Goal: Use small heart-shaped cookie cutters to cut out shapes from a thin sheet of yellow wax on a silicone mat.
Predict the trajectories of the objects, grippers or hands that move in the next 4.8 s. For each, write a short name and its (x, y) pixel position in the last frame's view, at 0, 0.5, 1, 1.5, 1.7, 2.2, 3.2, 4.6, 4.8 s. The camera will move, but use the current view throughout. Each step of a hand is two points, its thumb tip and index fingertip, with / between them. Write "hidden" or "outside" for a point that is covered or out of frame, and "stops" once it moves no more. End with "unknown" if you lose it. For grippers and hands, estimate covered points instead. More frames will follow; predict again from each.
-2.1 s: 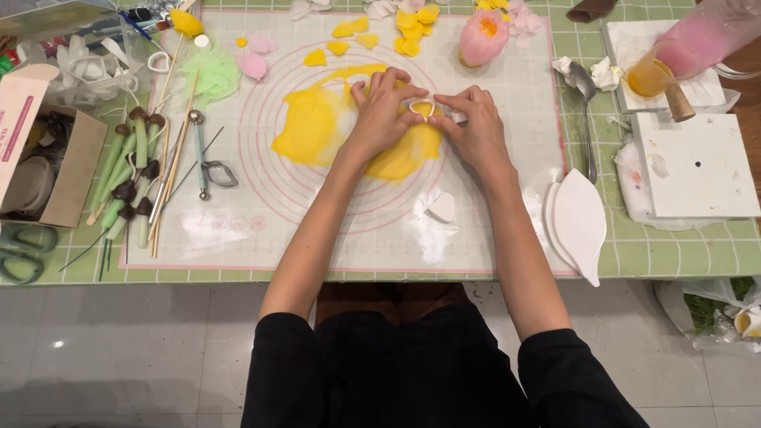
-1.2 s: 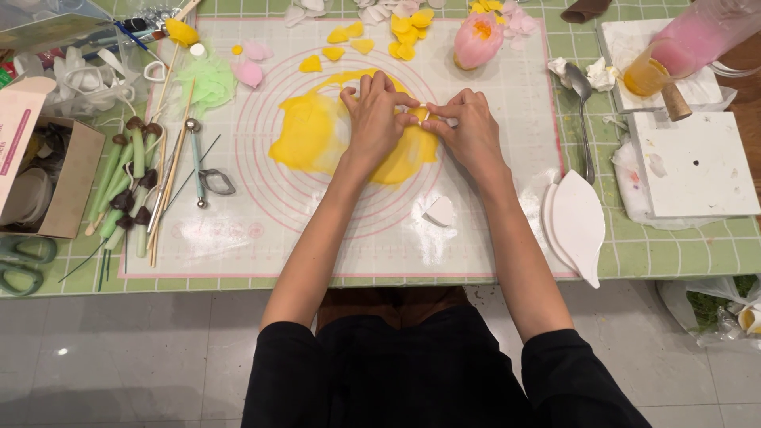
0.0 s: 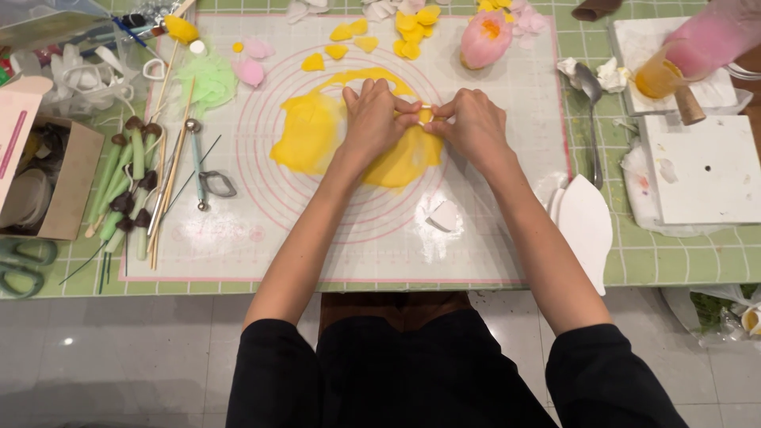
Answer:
white heart-shaped cutter: (424, 114) (426, 113) (423, 119) (430, 120) (431, 121) (409, 89) (430, 112) (475, 210) (475, 210)
white cupped petal mold half: hidden hidden hidden hidden hidden (476, 121) (469, 125) (442, 126) (444, 127)
yellow wax petal: hidden hidden hidden hidden hidden hidden (438, 104) (443, 124) (444, 125)
left hand: (417, 121)/(415, 107) (423, 125)/(413, 111) (425, 129)/(418, 105) (424, 131)/(424, 111) (427, 133)/(426, 107) (420, 99)/(418, 82) (429, 110)/(431, 98) (443, 121)/(437, 115) (445, 119)/(437, 116)
right hand: (427, 128)/(440, 116) (428, 127)/(440, 117) (451, 111)/(449, 96) (451, 114)/(451, 100) (450, 115)/(448, 100) (448, 121)/(449, 93) (441, 117)/(437, 110) (461, 114)/(432, 113) (462, 115)/(433, 113)

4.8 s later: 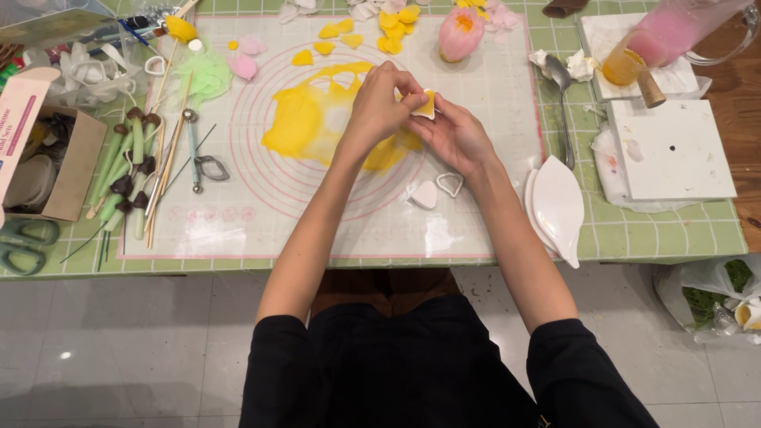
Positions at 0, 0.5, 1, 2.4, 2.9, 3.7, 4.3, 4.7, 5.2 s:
white cupped petal mold half: (423, 107) (433, 101) (433, 99) (453, 97) (451, 93) (448, 102) (449, 97) (459, 93) (452, 90)
white domed petal mold half: (423, 195) (423, 195) (423, 195) (443, 95) (447, 89) (446, 100) (449, 95) (452, 95) (428, 88)
yellow wax petal: (423, 105) (433, 100) (435, 100) hidden hidden hidden hidden hidden (450, 87)
left hand: (423, 99)/(417, 96) (425, 100)/(423, 90) (430, 91)/(418, 81) (454, 105)/(447, 78) (452, 104)/(437, 60) (448, 98)/(443, 89) (450, 95)/(447, 85) (453, 115)/(449, 77) (427, 104)/(422, 77)
right hand: (439, 94)/(413, 94) (442, 93)/(427, 93) (450, 87)/(424, 86) (473, 81)/(440, 77) (467, 84)/(445, 70) (457, 95)/(440, 88) (459, 91)/(441, 85) (467, 88)/(452, 73) (466, 90)/(449, 76)

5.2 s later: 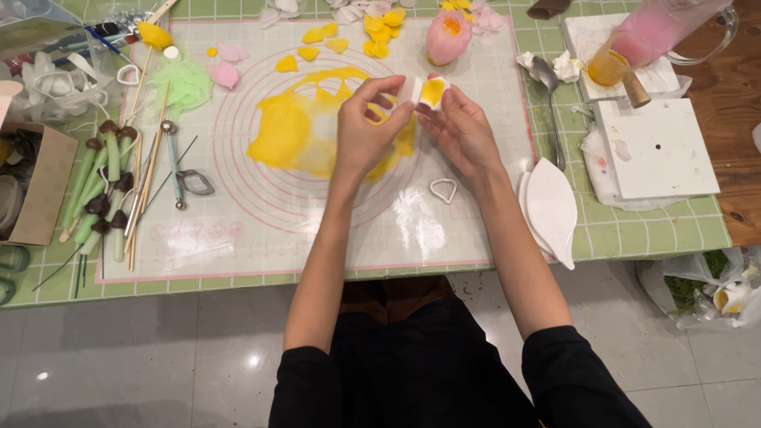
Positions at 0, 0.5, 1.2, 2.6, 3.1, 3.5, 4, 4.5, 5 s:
white heart-shaped cutter: (444, 189) (444, 189) (444, 189) (444, 189) (444, 189) (454, 190) (286, 119) (275, 132) (277, 130)
white cupped petal mold half: (434, 93) (433, 101) (426, 105) (457, 78) (470, 85) (471, 92) (466, 97) stops
white domed petal mold half: (410, 92) (416, 195) stops
yellow wax petal: (433, 92) (433, 98) (422, 106) hidden hidden (273, 41) stops
left hand: (410, 109)/(403, 81) (400, 115)/(403, 100) (411, 98)/(405, 97) (295, 33)/(287, 36) (297, 46)/(295, 30) (458, 206)/(450, 182) (299, 132)/(284, 106) (288, 143)/(275, 117) (281, 138)/(277, 121)
right hand: (449, 93)/(430, 78) (454, 102)/(431, 82) (440, 107)/(421, 86) (473, 81)/(458, 62) (493, 76)/(472, 60) (498, 75)/(474, 68) (487, 79)/(467, 74) stops

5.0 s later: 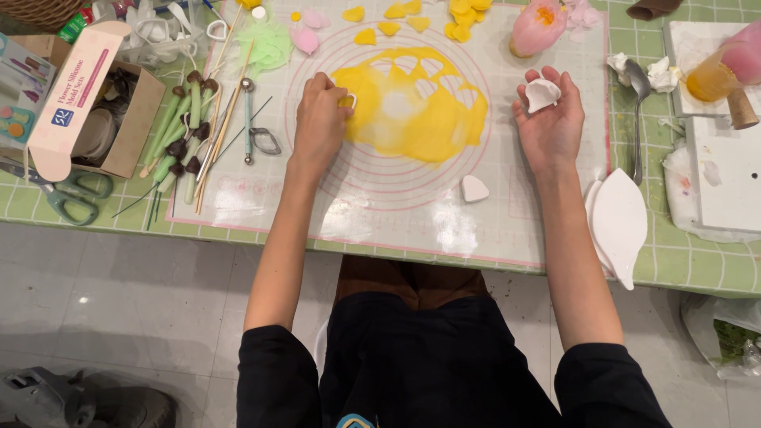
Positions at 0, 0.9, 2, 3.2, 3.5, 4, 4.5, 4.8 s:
white heart-shaped cutter: (347, 103) (353, 101) (349, 104) (343, 103) (391, 58) (490, 94) (491, 91) (471, 88)
white cupped petal mold half: (542, 95) (538, 94) (540, 95) (540, 94) (517, 104) (529, 118) (522, 117) (526, 109)
yellow wax petal: hidden hidden hidden hidden hidden (485, 90) (490, 87) (515, 68)
left hand: (347, 112)/(347, 95) (349, 104)/(348, 101) (351, 119)/(344, 93) (338, 114)/(347, 105) (395, 72)/(399, 64) (491, 90)/(495, 84) (491, 84)/(490, 78) (471, 73)/(476, 66)
right hand: (569, 78)/(547, 72) (566, 76)/(544, 70) (569, 79)/(549, 72) (567, 79)/(549, 70) (526, 87)/(518, 86) (499, 103)/(496, 85) (504, 94)/(497, 92) (530, 81)/(520, 80)

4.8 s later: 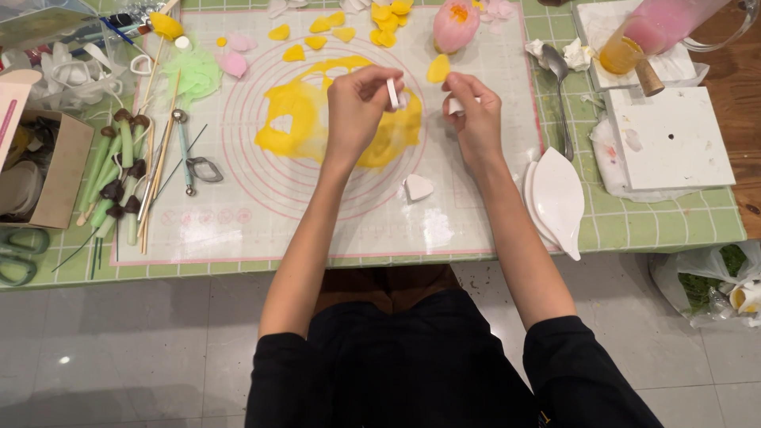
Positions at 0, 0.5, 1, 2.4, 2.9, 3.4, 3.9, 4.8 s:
white heart-shaped cutter: (392, 93) (386, 196) stops
white cupped petal mold half: (455, 106) (438, 117) (413, 107) (421, 103) (428, 98) (429, 103) (427, 96) (439, 100)
white domed petal mold half: (419, 187) (419, 187) (419, 187) (419, 187) (414, 121) (423, 101) (424, 92) (438, 96)
yellow wax petal: (438, 69) (418, 84) (413, 106) (421, 103) (428, 99) hidden hidden hidden
left hand: (395, 78)/(399, 72) (405, 88)/(408, 91) (404, 101)/(406, 92) (421, 119)/(406, 105) (417, 146)/(421, 95) (427, 125)/(426, 66) (428, 101)/(408, 62) (437, 98)/(432, 90)
right hand: (453, 79)/(445, 79) (435, 93)/(427, 94) (428, 94)/(404, 95) (438, 93)/(415, 92) (451, 82)/(419, 84) (450, 85)/(416, 87) (432, 97)/(419, 82) (442, 98)/(433, 89)

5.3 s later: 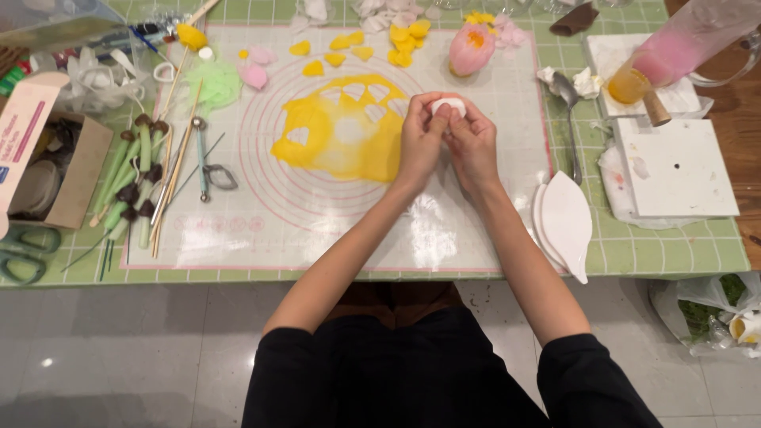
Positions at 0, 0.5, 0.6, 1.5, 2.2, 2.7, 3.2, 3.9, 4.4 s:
white cupped petal mold half: (448, 109) (443, 116) (445, 116) (453, 118) (448, 120) (445, 122) (446, 119) (439, 116) (432, 125)
white domed petal mold half: (448, 106) (437, 115) (439, 116) (435, 204) stops
yellow wax petal: hidden hidden hidden (452, 117) (446, 117) (444, 121) (442, 121) (439, 115) (432, 126)
left hand: (446, 107)/(444, 97) (439, 132)/(435, 100) (440, 131)/(435, 101) (433, 122)/(437, 103) (438, 125)/(450, 103) (429, 118)/(438, 100) (430, 122)/(439, 104) (422, 113)/(420, 96) (419, 120)/(420, 115)
right hand: (452, 109)/(441, 98) (459, 111)/(434, 106) (453, 114)/(437, 104) (472, 116)/(456, 111) (462, 111)/(441, 99) (474, 119)/(441, 114) (465, 121)/(442, 106) (452, 124)/(443, 93) (454, 113)/(430, 110)

